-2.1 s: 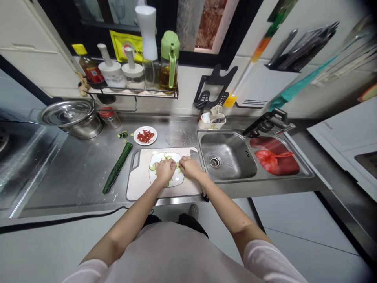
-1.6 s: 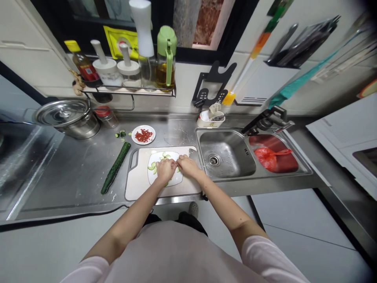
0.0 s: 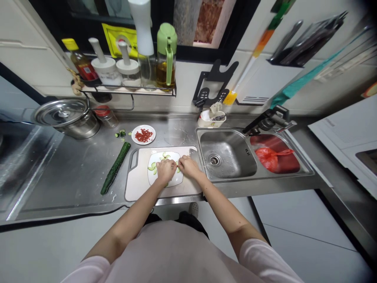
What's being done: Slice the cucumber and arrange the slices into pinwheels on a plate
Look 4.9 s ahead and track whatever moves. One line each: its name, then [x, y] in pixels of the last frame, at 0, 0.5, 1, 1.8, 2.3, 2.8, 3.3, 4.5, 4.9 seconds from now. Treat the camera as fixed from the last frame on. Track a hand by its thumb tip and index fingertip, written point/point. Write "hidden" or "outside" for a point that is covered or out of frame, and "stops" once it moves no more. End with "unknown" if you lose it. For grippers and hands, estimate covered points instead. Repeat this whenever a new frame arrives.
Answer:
left hand: [175, 164]/[175, 166] [171, 161]/[172, 161] [151, 169]/[152, 170] [138, 173]/[140, 173] [135, 172]/[133, 169] [136, 172]/[134, 169] [139, 172]/[136, 169] [141, 170]/[140, 167] [141, 170]/[141, 167]
right hand: [180, 164]/[180, 165] [182, 161]/[182, 162] [180, 147]/[178, 148] [155, 136]/[151, 136] [152, 133]/[151, 134] [152, 133]/[151, 132] [152, 131]/[151, 131] [152, 135]/[152, 136] [151, 132]/[152, 134]

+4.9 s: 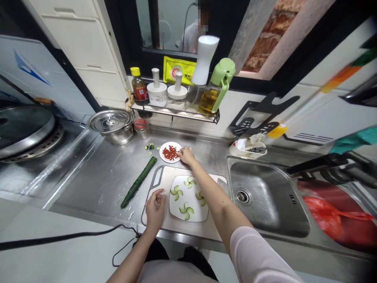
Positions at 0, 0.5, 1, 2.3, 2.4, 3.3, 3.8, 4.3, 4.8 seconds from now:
small red chili piece: hidden hidden hidden [179, 170] [179, 170] [202, 184] [206, 188] [201, 188] [192, 190]
left hand: [164, 195]/[163, 191] [165, 188]/[164, 183] [164, 188]/[163, 184] [179, 172]/[179, 172] [180, 173]/[180, 173] [180, 182]/[180, 181] [170, 160]/[171, 157] [181, 173]/[180, 171] [193, 191]/[191, 192]
right hand: [178, 152]/[178, 154] [178, 156]/[178, 156] [178, 155]/[178, 155] [179, 171]/[178, 170] [180, 170]/[179, 170] [203, 184]/[203, 185] [207, 189]/[207, 190] [202, 189]/[201, 190] [194, 193]/[191, 191]

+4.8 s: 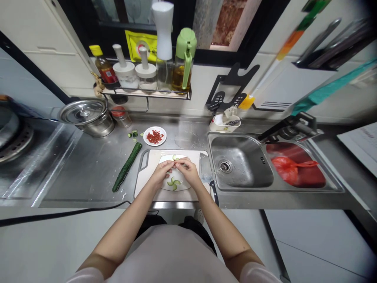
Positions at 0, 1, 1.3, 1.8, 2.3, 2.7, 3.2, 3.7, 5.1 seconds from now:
small red chili piece: [175, 162] [174, 172] [174, 174] [173, 182] [172, 183] [173, 183] hidden hidden [174, 181]
left hand: [175, 162]/[175, 165] [172, 171]/[173, 173] [171, 173]/[171, 172] [169, 181]/[169, 181] [171, 182]/[170, 182] [172, 181]/[171, 182] [172, 181]/[172, 182] [172, 180]/[173, 181] [164, 175]/[165, 175]
right hand: [176, 163]/[174, 163] [176, 172]/[175, 173] [177, 175]/[176, 177] [174, 181]/[174, 183] [174, 182]/[174, 183] [175, 181]/[175, 183] [176, 181]/[176, 182] [182, 174]/[181, 176] [160, 129]/[159, 130]

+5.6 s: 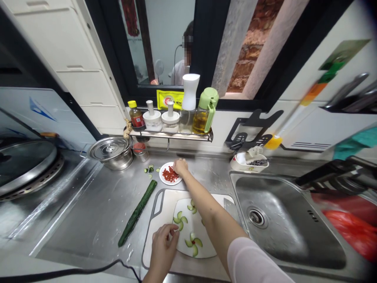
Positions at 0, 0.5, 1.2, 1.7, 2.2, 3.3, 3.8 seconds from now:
small red chili piece: [173, 167] [187, 183] [187, 231] [184, 234] [182, 220] hidden hidden
left hand: [177, 230]/[178, 229] [173, 221]/[173, 221] [188, 231]/[185, 236] [181, 235]/[180, 241] [172, 217]/[172, 216] [176, 219]/[176, 218] [176, 219]/[176, 218]
right hand: [174, 165]/[174, 165] [184, 183]/[183, 185] [189, 228]/[188, 231] [186, 234]/[185, 236] [184, 218]/[183, 219] stops

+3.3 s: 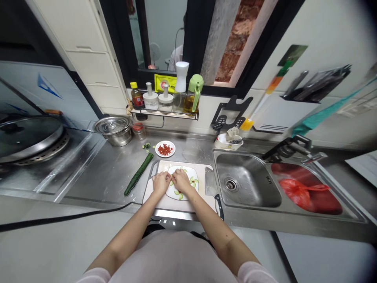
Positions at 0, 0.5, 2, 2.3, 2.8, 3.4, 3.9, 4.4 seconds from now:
left hand: [170, 178]/[170, 178] [169, 177]/[170, 178] [174, 190]/[177, 190] [174, 192]/[175, 191] [170, 188]/[171, 187] [164, 182]/[164, 177] [165, 190]/[162, 186] [168, 190]/[167, 185]
right hand: [173, 177]/[173, 178] [173, 177]/[173, 179] [186, 188]/[181, 188] [188, 194]/[183, 195] [186, 198]/[181, 198] [174, 188]/[172, 186] [203, 193]/[202, 190] [196, 193]/[196, 188]

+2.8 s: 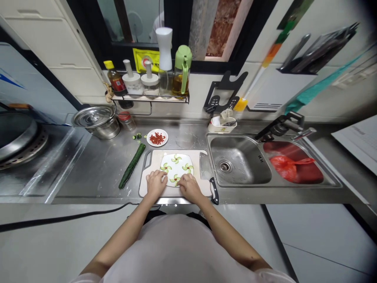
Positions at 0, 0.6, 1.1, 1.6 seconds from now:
left hand: [166, 176]/[166, 175] [159, 171]/[159, 167] [160, 179]/[158, 175] [164, 179]/[162, 174]
right hand: [182, 184]/[177, 185] [170, 176]/[167, 174] [198, 178]/[197, 175] [192, 178]/[192, 174]

